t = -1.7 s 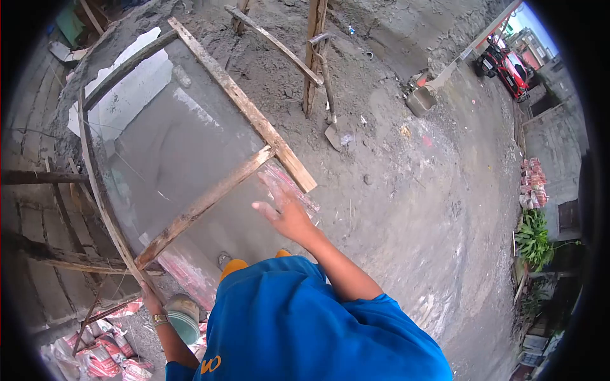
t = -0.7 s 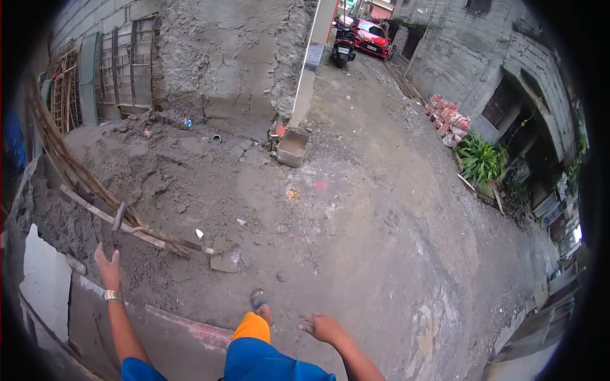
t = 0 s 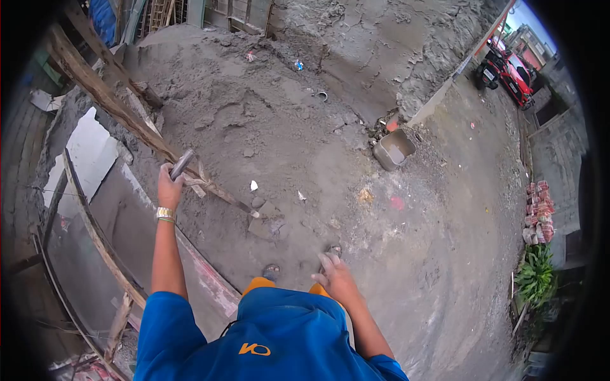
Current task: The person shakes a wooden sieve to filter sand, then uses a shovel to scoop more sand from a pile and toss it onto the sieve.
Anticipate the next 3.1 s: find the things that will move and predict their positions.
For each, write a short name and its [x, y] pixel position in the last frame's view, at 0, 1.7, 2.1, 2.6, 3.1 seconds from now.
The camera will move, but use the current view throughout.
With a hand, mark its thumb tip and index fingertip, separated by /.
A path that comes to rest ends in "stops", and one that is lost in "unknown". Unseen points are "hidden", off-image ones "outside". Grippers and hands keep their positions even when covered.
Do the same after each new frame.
metal shovel with D-handle: [221, 193] [322, 231] [297, 190] [305, 177] [312, 222]
left hand: [182, 175]/[173, 165] [326, 191]/[324, 192] [302, 147]/[300, 149] [311, 130]/[314, 133] [308, 179]/[306, 180]
right hand: [315, 276]/[321, 253] [395, 258]/[389, 263] [354, 213]/[347, 226] [364, 226]/[370, 229] [387, 227]/[378, 236]

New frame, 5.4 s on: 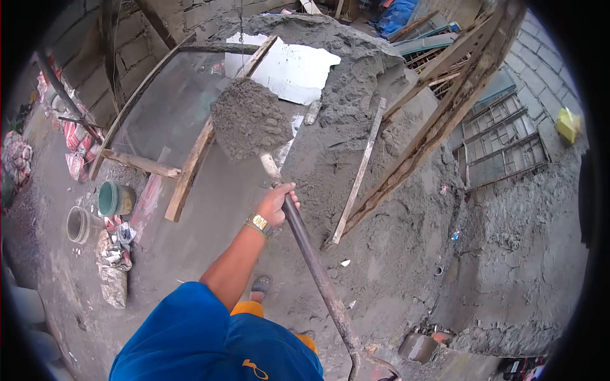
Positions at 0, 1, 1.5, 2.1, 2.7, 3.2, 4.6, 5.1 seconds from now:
metal shovel with D-handle: [294, 219] [326, 302] [359, 359] [365, 299] [391, 296] [344, 329] hidden hidden
left hand: [294, 181]/[291, 187] [348, 298]/[392, 276] [371, 341]/[367, 342] [364, 288]/[363, 288] [404, 286]/[403, 289] [349, 322]/[348, 322] unknown
right hand: [402, 378]/outside outside/[348, 375] outside [352, 371]/[346, 369] [335, 369]/[338, 373] outside unknown

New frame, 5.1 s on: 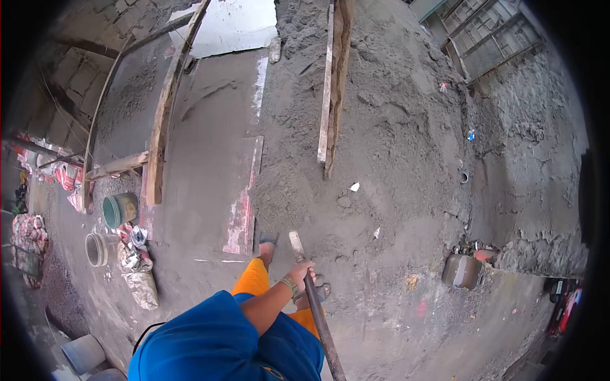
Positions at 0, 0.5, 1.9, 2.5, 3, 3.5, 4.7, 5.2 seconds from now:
metal shovel with D-handle: hidden [156, 73] hidden [396, 218] [411, 218] [381, 248] hidden hidden

